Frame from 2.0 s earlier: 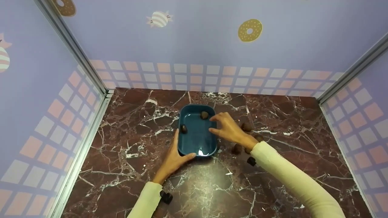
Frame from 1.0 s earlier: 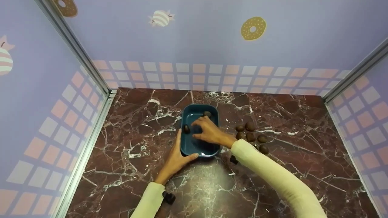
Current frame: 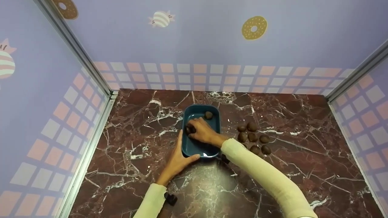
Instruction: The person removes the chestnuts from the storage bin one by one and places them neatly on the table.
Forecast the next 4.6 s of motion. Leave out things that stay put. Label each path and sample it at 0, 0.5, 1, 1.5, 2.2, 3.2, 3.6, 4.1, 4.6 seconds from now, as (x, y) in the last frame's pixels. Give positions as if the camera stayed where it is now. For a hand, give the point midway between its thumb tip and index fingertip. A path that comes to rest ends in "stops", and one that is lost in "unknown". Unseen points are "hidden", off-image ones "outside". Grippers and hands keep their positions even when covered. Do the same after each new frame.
brown chestnut: (189, 130) (192, 130) (203, 130) (221, 129) (247, 128) (262, 128) (264, 128) (267, 131) (267, 131)
right hand: (186, 129) (189, 128) (199, 127) (217, 126) (244, 126) (259, 125) (261, 125) (259, 121) (242, 117)

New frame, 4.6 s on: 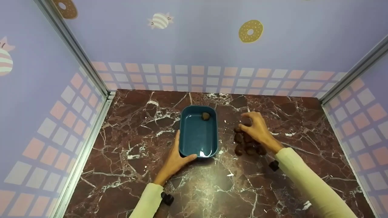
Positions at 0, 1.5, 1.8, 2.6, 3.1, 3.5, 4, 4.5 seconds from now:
brown chestnut: (206, 116) (206, 116) (206, 116) (205, 121) (206, 127) (206, 126) (212, 127) (228, 124)
right hand: (238, 118) (204, 120) (202, 120) (199, 122) (204, 129) (201, 127) (206, 126) (222, 123)

